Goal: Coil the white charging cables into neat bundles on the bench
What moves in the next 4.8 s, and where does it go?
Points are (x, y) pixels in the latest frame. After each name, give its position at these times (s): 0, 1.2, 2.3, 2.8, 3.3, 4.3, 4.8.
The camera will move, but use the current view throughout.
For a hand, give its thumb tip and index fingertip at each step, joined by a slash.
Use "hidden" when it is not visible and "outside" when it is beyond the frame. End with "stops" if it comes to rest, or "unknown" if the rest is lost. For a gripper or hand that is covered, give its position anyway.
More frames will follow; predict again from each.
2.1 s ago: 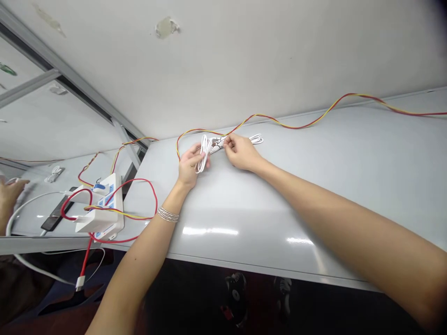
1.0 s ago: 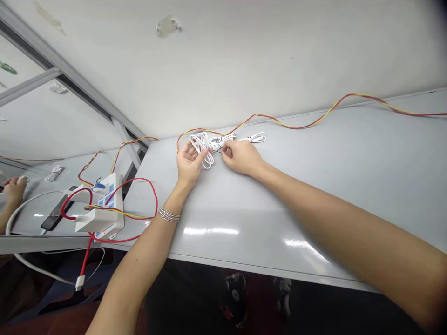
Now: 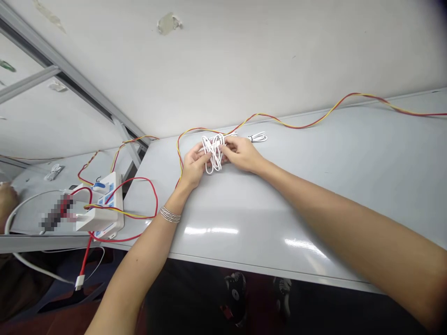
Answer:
white charging cable: (214, 153) (218, 162) (217, 161) (216, 162) (216, 163) (213, 159) (213, 158)
left hand: (216, 152)/(213, 143) (224, 157)/(217, 149) (219, 157)/(219, 144) (220, 157)/(221, 148) (220, 157)/(220, 144) (212, 154)/(208, 139) (215, 153)/(208, 143)
right hand: (217, 147)/(218, 152) (221, 147)/(231, 156) (219, 149)/(228, 160) (219, 152)/(228, 161) (221, 153)/(227, 162) (217, 153)/(219, 154) (217, 153)/(221, 152)

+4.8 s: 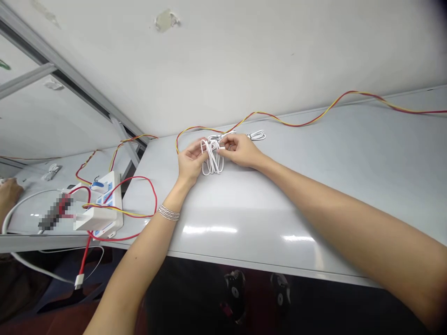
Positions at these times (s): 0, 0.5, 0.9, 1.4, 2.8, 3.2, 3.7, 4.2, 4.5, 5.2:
left hand: (214, 151)/(207, 141) (216, 151)/(209, 147) (216, 150)/(204, 145) (216, 150)/(212, 147) (217, 150)/(210, 146) (213, 147)/(209, 145) (214, 152)/(208, 147) (209, 144)/(203, 146) (201, 137)/(200, 145) (222, 153)/(201, 152)

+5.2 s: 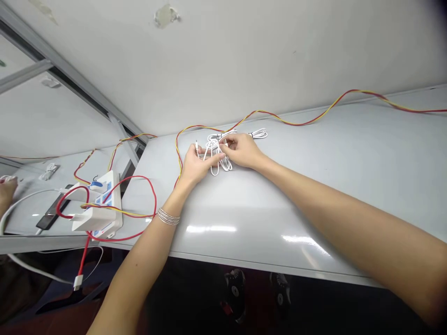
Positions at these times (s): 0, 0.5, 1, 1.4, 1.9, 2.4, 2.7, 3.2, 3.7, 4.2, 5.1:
white charging cable: (216, 154) (215, 154) (215, 153) (211, 152) (207, 150) (209, 149) (209, 150) (208, 149) (208, 149) (211, 150) (212, 151)
left hand: (222, 153)/(201, 152) (225, 157)/(203, 152) (227, 161)/(208, 152) (219, 156)/(199, 151) (212, 147)/(195, 147) (213, 147)/(198, 145) (215, 146)/(204, 141) (219, 151)/(207, 143) (221, 154)/(208, 143) (223, 156)/(212, 143) (218, 148)/(214, 146)
right hand: (221, 147)/(218, 148) (218, 143)/(215, 145) (216, 142)/(213, 143) (215, 141)/(213, 142) (214, 152)/(214, 132) (218, 155)/(217, 133) (218, 154)/(215, 132) (217, 152)/(212, 135) (213, 147)/(220, 142) (213, 151)/(216, 142) (215, 147)/(215, 142)

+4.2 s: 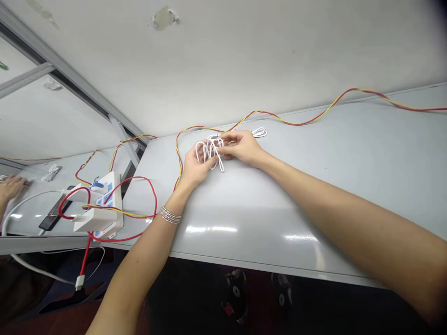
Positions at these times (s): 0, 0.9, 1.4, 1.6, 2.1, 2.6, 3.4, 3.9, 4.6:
left hand: (222, 156)/(211, 144) (217, 148)/(213, 147) (211, 144)/(207, 143) (208, 142)/(205, 144) (201, 139)/(197, 145) (205, 143)/(195, 144) (210, 143)/(199, 144) (212, 145)/(201, 140) (212, 146)/(207, 136)
right hand: (213, 152)/(215, 143) (214, 148)/(214, 142) (215, 141)/(220, 142) (215, 138)/(221, 140) (215, 136)/(223, 138) (215, 135)/(224, 136) (215, 136)/(223, 136) (214, 144)/(219, 139) (212, 154)/(210, 144)

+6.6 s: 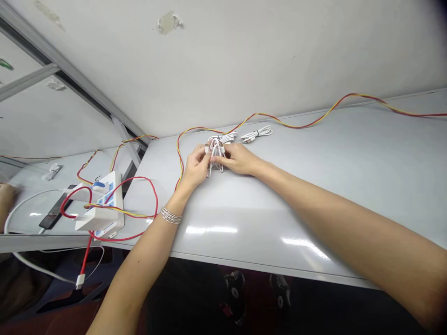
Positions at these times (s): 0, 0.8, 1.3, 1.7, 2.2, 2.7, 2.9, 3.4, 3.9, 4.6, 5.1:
white charging cable: (216, 154) (218, 152) (220, 152) (223, 154) stops
left hand: (215, 151)/(216, 157) (219, 151)/(216, 162) (214, 149)/(220, 151) (222, 155)/(223, 142) (229, 161)/(227, 145) (226, 158)/(228, 145) (225, 158)/(227, 144) (222, 157)/(225, 144) (222, 155)/(223, 149) (228, 158)/(226, 149) (227, 157)/(226, 151)
right hand: (209, 160)/(218, 162) (210, 171)/(216, 157) (218, 164)/(215, 157) (218, 166)/(218, 162) (221, 164)/(219, 161) (217, 162)/(213, 155) (217, 163)/(211, 152) (221, 160)/(215, 150) (217, 159)/(220, 154) stops

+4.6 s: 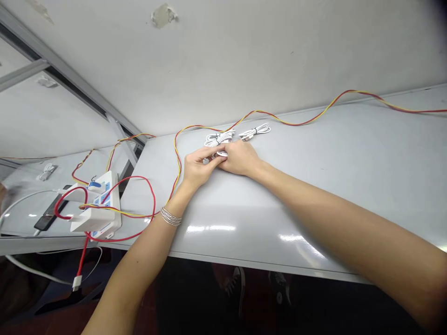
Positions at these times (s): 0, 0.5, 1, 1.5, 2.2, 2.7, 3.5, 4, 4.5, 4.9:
white charging cable: (221, 154) (220, 153) (216, 149) (219, 151) (216, 151) (210, 151) (210, 154) (212, 157) (215, 150) (218, 148)
left hand: (226, 156)/(224, 148) (225, 155)/(224, 149) (211, 146)/(210, 142) (217, 150)/(215, 145) (230, 158)/(223, 146) (227, 152)/(220, 156) (223, 153)/(218, 157) (227, 162)/(221, 162) (228, 160)/(221, 154) (227, 154)/(212, 171)
right hand: (218, 159)/(219, 154) (217, 158)/(220, 152) (214, 158)/(222, 149) (226, 152)/(227, 153) (219, 156)/(224, 156) (218, 158)/(222, 162) (216, 159)/(219, 153) (216, 161)/(220, 162) (216, 162)/(221, 160) (223, 158)/(222, 159)

